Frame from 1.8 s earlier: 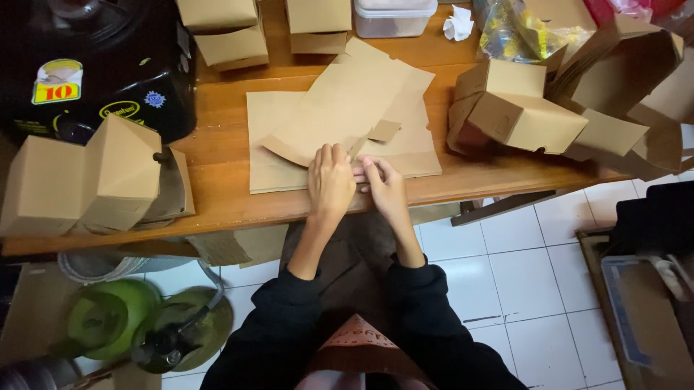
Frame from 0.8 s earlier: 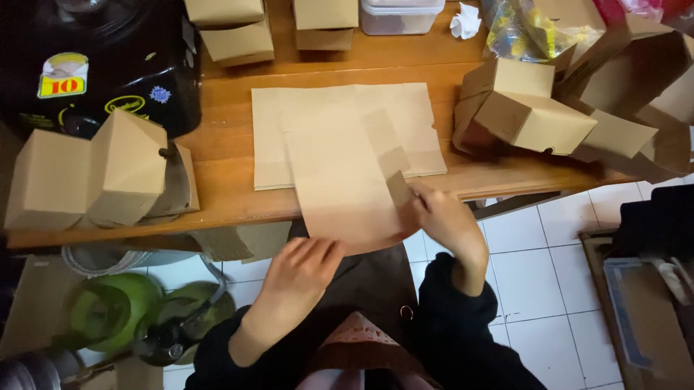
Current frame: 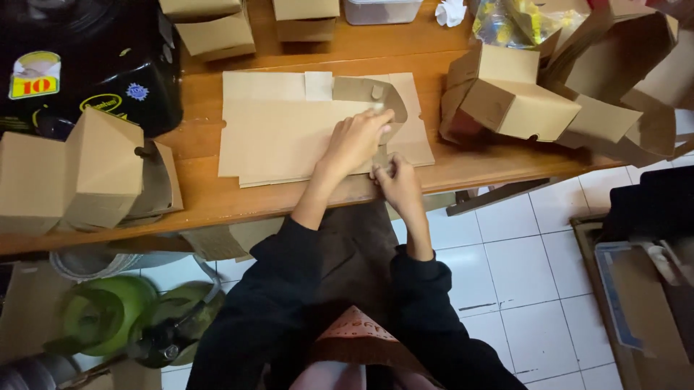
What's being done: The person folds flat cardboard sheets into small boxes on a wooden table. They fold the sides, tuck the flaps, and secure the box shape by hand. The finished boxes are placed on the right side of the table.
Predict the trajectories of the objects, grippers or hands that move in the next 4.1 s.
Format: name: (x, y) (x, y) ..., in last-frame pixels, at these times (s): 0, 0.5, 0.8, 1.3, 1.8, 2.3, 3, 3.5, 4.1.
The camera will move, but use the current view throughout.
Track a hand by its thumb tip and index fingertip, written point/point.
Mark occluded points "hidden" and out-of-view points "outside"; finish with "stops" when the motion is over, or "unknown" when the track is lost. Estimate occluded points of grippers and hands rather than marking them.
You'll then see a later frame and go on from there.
brown cardboard box blank: (312, 128) (305, 137) (299, 141) (297, 141) (292, 140) (287, 143) (283, 155) stops
left hand: (383, 130)/(397, 118) (375, 135)/(387, 127) (387, 126)/(390, 131) (382, 154)/(383, 130) (367, 144)/(377, 135) (361, 132)/(367, 116) (355, 123)/(361, 120) stops
right hand: (374, 167)/(384, 170) (380, 172)/(385, 173) (378, 171)/(384, 173) (383, 93)/(391, 89) (384, 98)/(380, 94) (368, 148)/(376, 151) (369, 120)/(370, 127) (367, 127)/(370, 140) (364, 128)/(366, 143)

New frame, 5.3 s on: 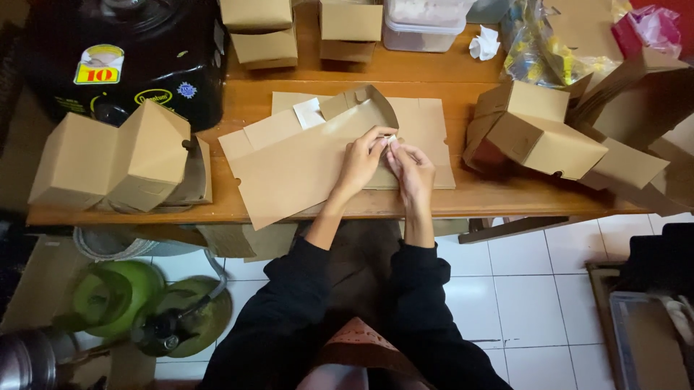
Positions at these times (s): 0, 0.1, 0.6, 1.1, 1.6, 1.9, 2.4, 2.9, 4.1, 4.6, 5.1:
brown cardboard box blank: (310, 152) (310, 152) (309, 153) (309, 154) (316, 150) (329, 140) (327, 138) (326, 138) (332, 132) stops
left hand: (385, 141)/(398, 131) (385, 141)/(398, 131) (382, 141)/(398, 130) (384, 150)/(394, 135) (384, 168)/(380, 136) (375, 160)/(366, 153) (376, 143)/(369, 135) (374, 129)/(363, 133) (373, 149)/(365, 146) (357, 134)/(339, 130) (358, 143)/(348, 141)
right hand: (393, 142)/(397, 145) (393, 141)/(397, 142) (391, 143)/(395, 142) (395, 151)/(393, 128) (408, 144)/(401, 135) (417, 140)/(450, 117) (377, 146)/(388, 152) (378, 142)/(388, 140) (394, 133)/(400, 123) (385, 141)/(394, 140) (374, 129)/(403, 89)

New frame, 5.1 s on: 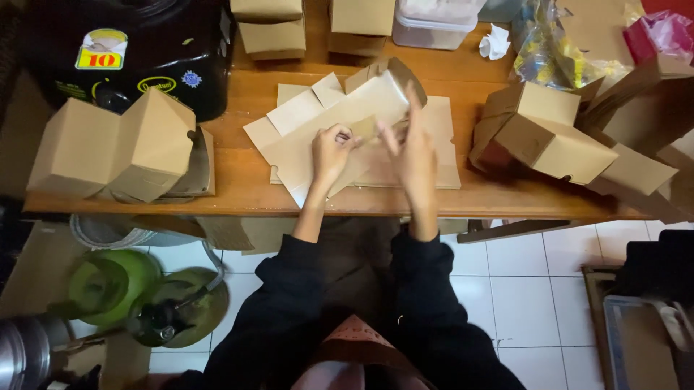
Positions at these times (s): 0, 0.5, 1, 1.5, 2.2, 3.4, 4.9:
left hand: (363, 140)/(353, 138) (366, 136)/(359, 138) (367, 129)/(358, 131) (357, 130)/(356, 130) (364, 128)/(359, 131) (366, 132)/(364, 136) (365, 136)/(367, 135)
right hand: (381, 127)/(413, 88) (398, 111)/(400, 129) (377, 139)/(393, 126) (375, 142)/(379, 134) (373, 134)/(378, 135) (369, 138)/(376, 137) (367, 140)/(369, 133)

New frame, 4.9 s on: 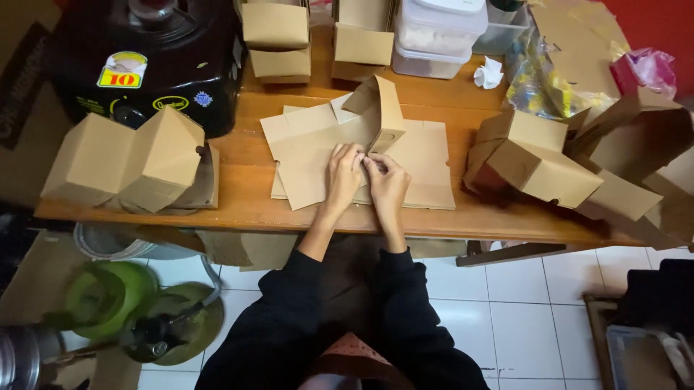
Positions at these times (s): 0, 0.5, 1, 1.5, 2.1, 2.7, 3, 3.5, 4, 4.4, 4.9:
brown cardboard box blank: (334, 139) (340, 138) (335, 139) (336, 141) (347, 135) (327, 149) (376, 133) (349, 126) (337, 115) (345, 109) (346, 116)
left hand: (362, 156)/(364, 154) (365, 156)/(370, 152) (359, 158)/(363, 154) (368, 160)/(366, 159) (363, 169)/(367, 167) (345, 207)/(339, 216) (343, 171)/(348, 161) (400, 176)/(381, 152) (371, 140)/(375, 143) (363, 128)/(371, 137) (358, 155)/(363, 143)
right hand: (365, 160)/(367, 153) (367, 159)/(370, 154) (364, 157)/(365, 155) (394, 156)/(402, 143) (429, 135)/(417, 131) (401, 167)/(410, 140) (398, 164)/(414, 149) (379, 167)/(388, 167) (372, 168)/(383, 164) (380, 162)/(389, 166) (364, 158)/(372, 161)

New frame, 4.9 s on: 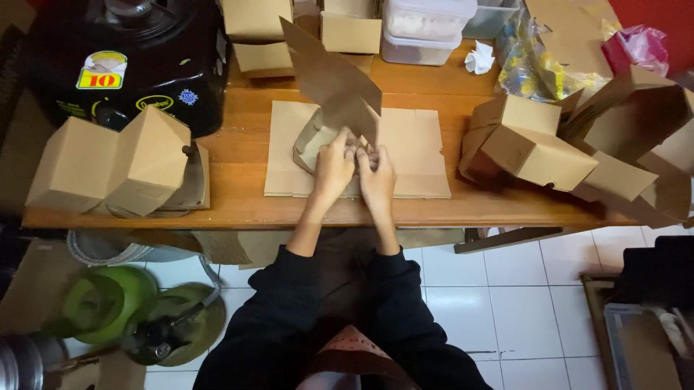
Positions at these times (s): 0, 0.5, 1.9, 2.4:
brown cardboard box blank: (336, 108) (327, 123) (314, 129) (317, 139)
left hand: (350, 147)/(355, 135) (344, 150)/(344, 146) (305, 190)/(302, 178) (303, 199)/(302, 185)
right hand: (357, 150)/(365, 153) (364, 150)/(365, 149) (375, 147)/(379, 145) (380, 151)/(385, 144)

